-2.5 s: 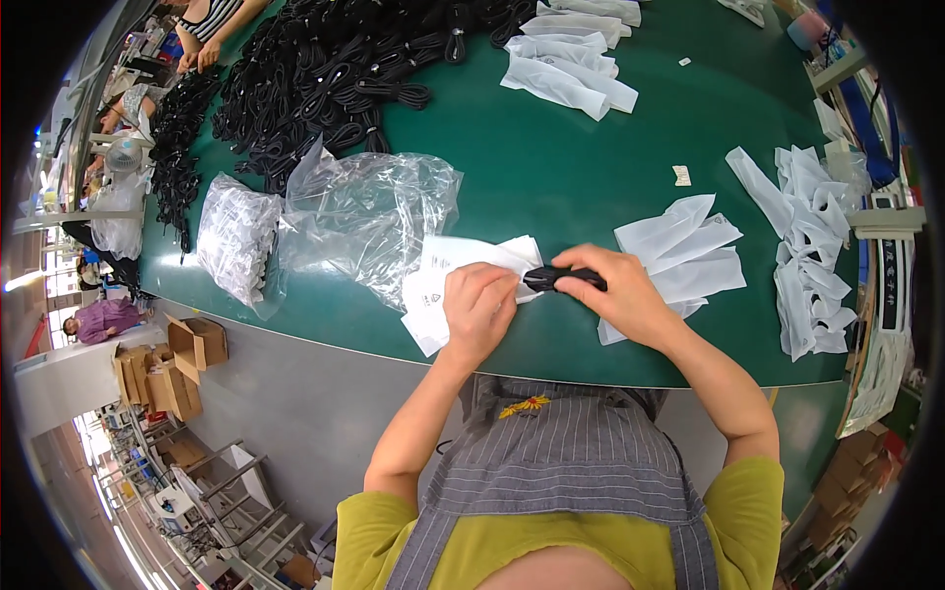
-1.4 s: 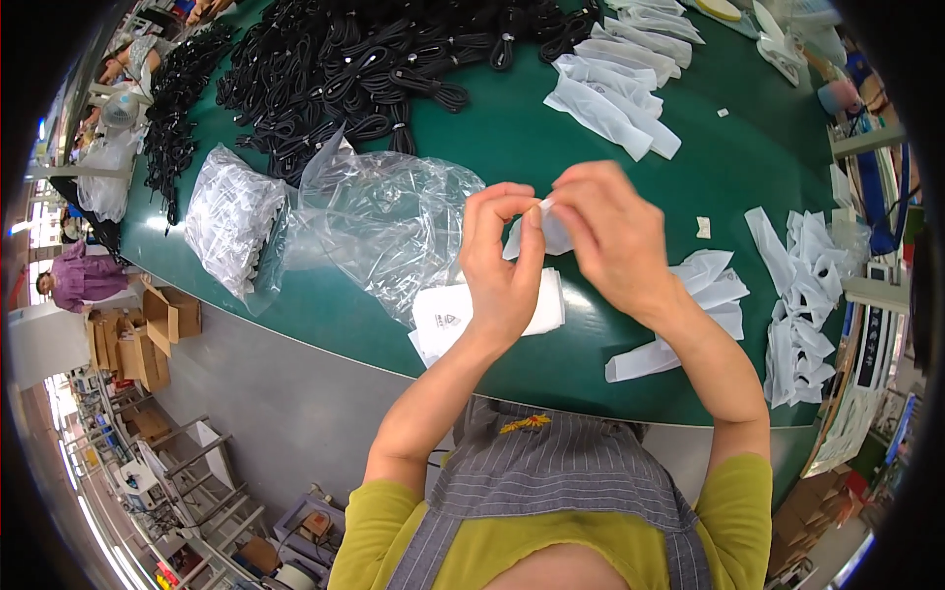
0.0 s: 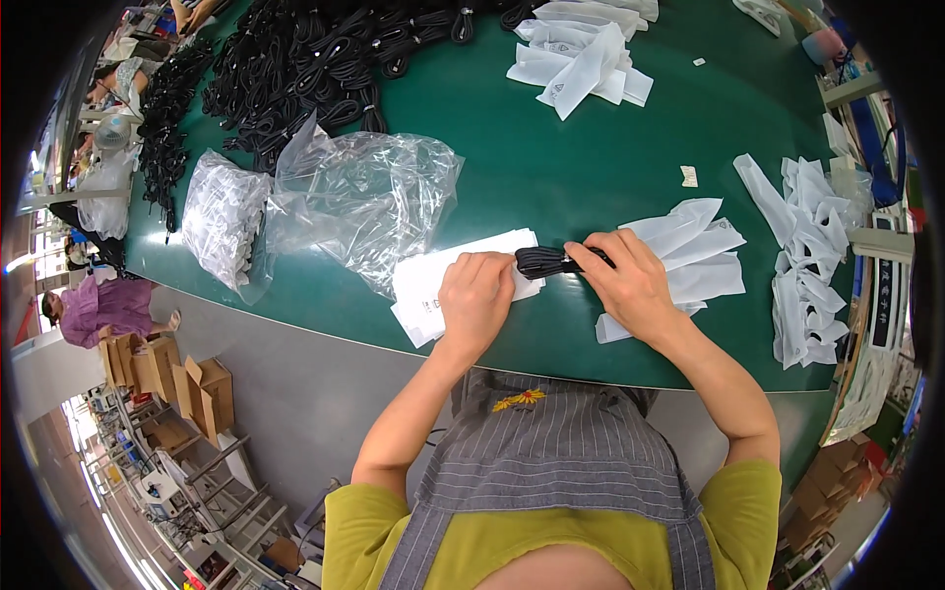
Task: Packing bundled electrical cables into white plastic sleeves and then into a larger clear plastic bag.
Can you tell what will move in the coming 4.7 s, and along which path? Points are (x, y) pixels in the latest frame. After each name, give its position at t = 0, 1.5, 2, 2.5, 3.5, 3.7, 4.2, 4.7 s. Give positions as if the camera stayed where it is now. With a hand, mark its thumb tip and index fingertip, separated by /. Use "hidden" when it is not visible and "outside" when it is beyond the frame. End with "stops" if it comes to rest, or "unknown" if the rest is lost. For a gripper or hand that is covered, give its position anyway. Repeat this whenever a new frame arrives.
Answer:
bundled black cable: hidden hidden (442, 107) (564, 267) (561, 294) (524, 269) hidden hidden
bundled black cable: (464, 19) (464, 19) (464, 19) (464, 19) (464, 19) (464, 19) (464, 19) (465, 78)
white plastic sleeve: (470, 268) (559, 106) (580, 118) stops
white plastic sleeve: hidden hidden hidden (466, 279) (468, 284) (509, 273) (563, 157) (563, 153)
left hand: (503, 265)/(508, 259) (509, 288)/(516, 268) (508, 281)/(516, 265) (503, 271)/(507, 262) (510, 286)/(520, 279) (491, 270)/(499, 262) (508, 296)/(514, 277) (509, 280)/(509, 261)
right hand: (589, 266)/(577, 244) (564, 87)/(568, 66) (473, 102)/(468, 84) (590, 280)/(585, 247) (555, 310)/(548, 269) (539, 324)/(538, 229) (574, 89)/(577, 71) (488, 91)/(479, 68)

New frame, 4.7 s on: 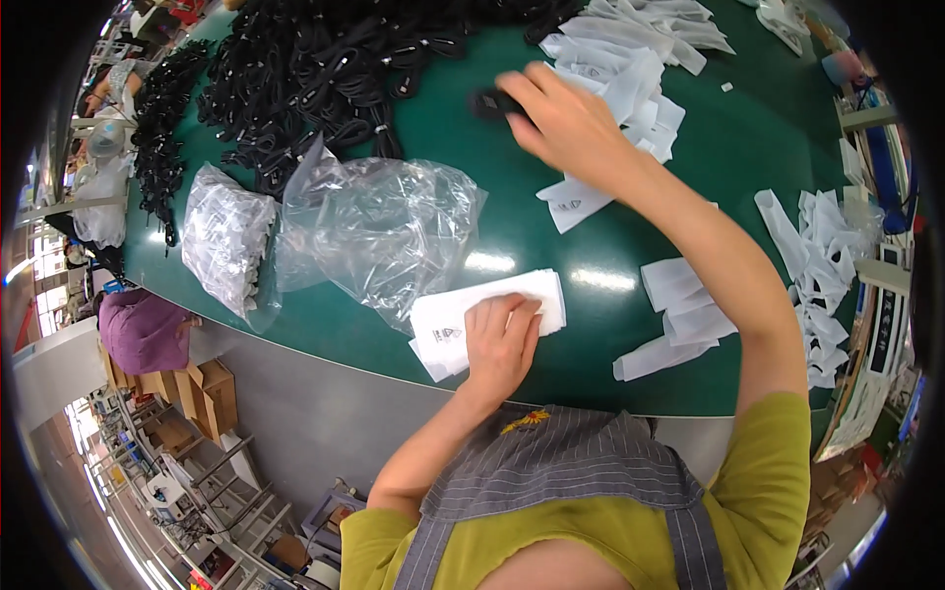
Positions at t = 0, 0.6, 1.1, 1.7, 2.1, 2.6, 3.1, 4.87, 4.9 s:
bundled black cable: (502, 106) (584, 306) (559, 332) hidden hidden hidden hidden hidden hidden
bundled black cable: hidden hidden hidden hidden hidden (535, 113) (599, 315) hidden hidden
white plastic sleeve: hidden (496, 312) (533, 309) (536, 232) (633, 129) hidden hidden hidden hidden
white plastic sleeve: hidden hidden hidden hidden hidden hidden (497, 300) (619, 113) (619, 113)
left hand: (535, 316)/(537, 299) (532, 312)/(535, 308) (535, 313)/(538, 307) (544, 231)/(537, 222) (500, 325)/(500, 310) (493, 310)/(494, 298) (531, 307)/(533, 304) (521, 333)/(525, 321) (521, 332)/(525, 319)
right hand: (524, 120)/(516, 94) (605, 316)/(587, 294) (578, 376)/(598, 301) (548, 224)/(555, 187) (546, 83)/(535, 54) (557, 128)/(556, 112) (623, 329)/(613, 300) (391, 148)/(402, 125) (408, 138)/(419, 117)

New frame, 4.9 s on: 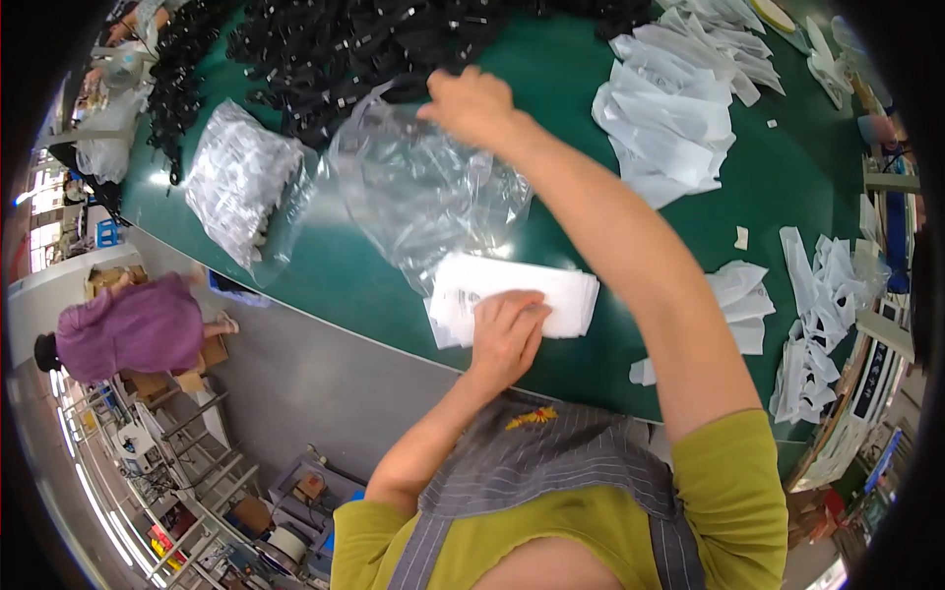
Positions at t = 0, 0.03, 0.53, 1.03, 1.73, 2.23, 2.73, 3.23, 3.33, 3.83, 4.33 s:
bundled black cable: hidden hidden (622, 290) (621, 326) (616, 323) (604, 324) (623, 310) (597, 278) (616, 277) hidden hidden
white plastic sleeve: hidden hidden (514, 290) (517, 291) (517, 293) (529, 304) (541, 284) (567, 273) (587, 265) (588, 188) (668, 114)
left hand: (537, 319)/(544, 308) (537, 318)/(545, 306) (544, 295)/(547, 291) (539, 296)/(546, 291) (544, 299)/(551, 294) (566, 304)/(572, 299) (570, 277)/(571, 271) (562, 261)/(564, 256) (562, 258)/(562, 251) (558, 271)/(556, 236) (526, 310)/(522, 250)
right hand: (427, 110)/(441, 90) (446, 104)/(460, 85) (638, 293)/(642, 279) (633, 335)/(632, 333) (622, 324)/(624, 312) (611, 338)/(599, 328) (625, 316)/(655, 255) (601, 306)/(625, 238) (596, 305)/(625, 239) (633, 169)/(648, 163) (691, 169)/(697, 138)

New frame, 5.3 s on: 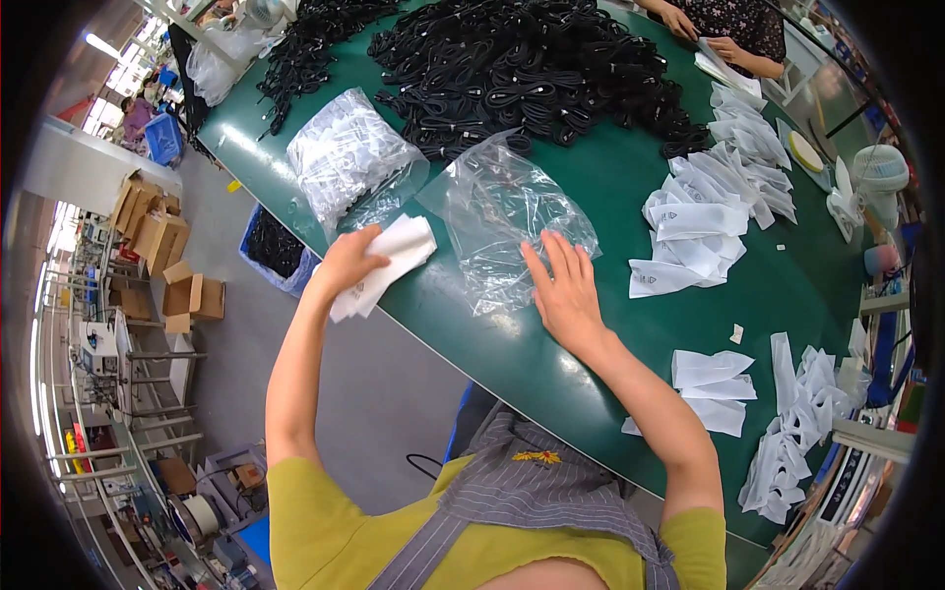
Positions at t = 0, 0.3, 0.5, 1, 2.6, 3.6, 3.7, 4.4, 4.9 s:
stack of flat white sleeves: (384, 264) (407, 208) stops
large clear plastic bag: (509, 221) (530, 243) (542, 246) (517, 240) (517, 240) (517, 240) (517, 240) (517, 240) (529, 248)
bunch of white sleeved cables: hidden hidden hidden (639, 314) (671, 360) (659, 358) (657, 361) (646, 345) (618, 345)
left hand: (390, 259)/(383, 239) (417, 198)/(414, 166) (489, 266)/(501, 251) (599, 323)/(622, 291) (622, 368)/(643, 345) (616, 386)/(647, 350) (617, 384)/(648, 347) (613, 381)/(643, 304) (529, 293)/(536, 281)
right hand: (546, 277)/(536, 253) (577, 270)/(580, 269) (576, 289)/(579, 284) (629, 316)/(634, 284) (678, 279)/(680, 262) (657, 330)/(655, 307) (655, 334)/(652, 312) (618, 384)/(637, 321) (601, 391)/(622, 325)

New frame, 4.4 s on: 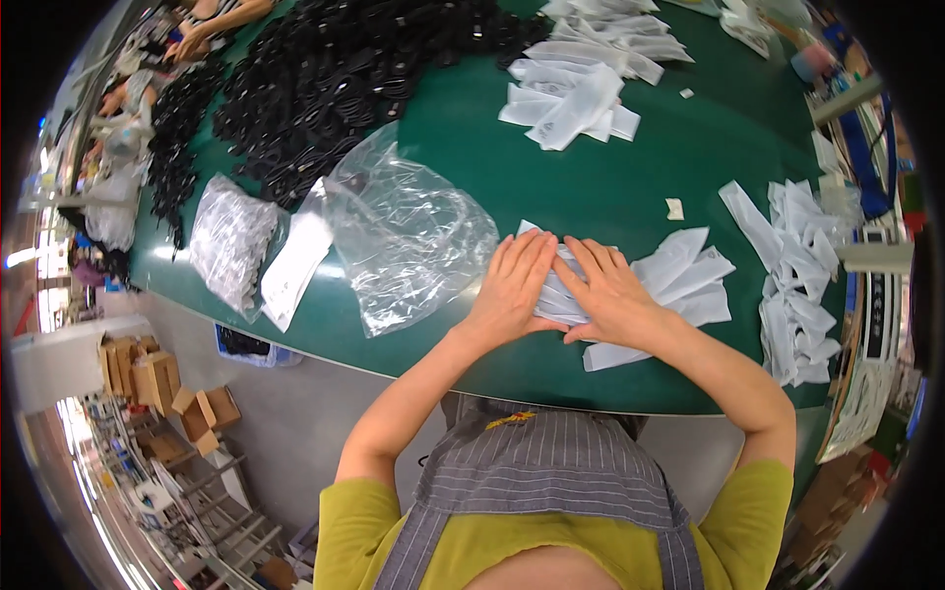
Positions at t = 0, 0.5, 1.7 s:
bunch of white sleeved cables: (558, 283) (513, 303) (388, 163)
left hand: (564, 323)/(551, 234) (426, 283)/(426, 269) (347, 330)/(350, 310)
right hand: (570, 324)/(553, 254) (548, 342)/(530, 270) (503, 309)/(460, 261)

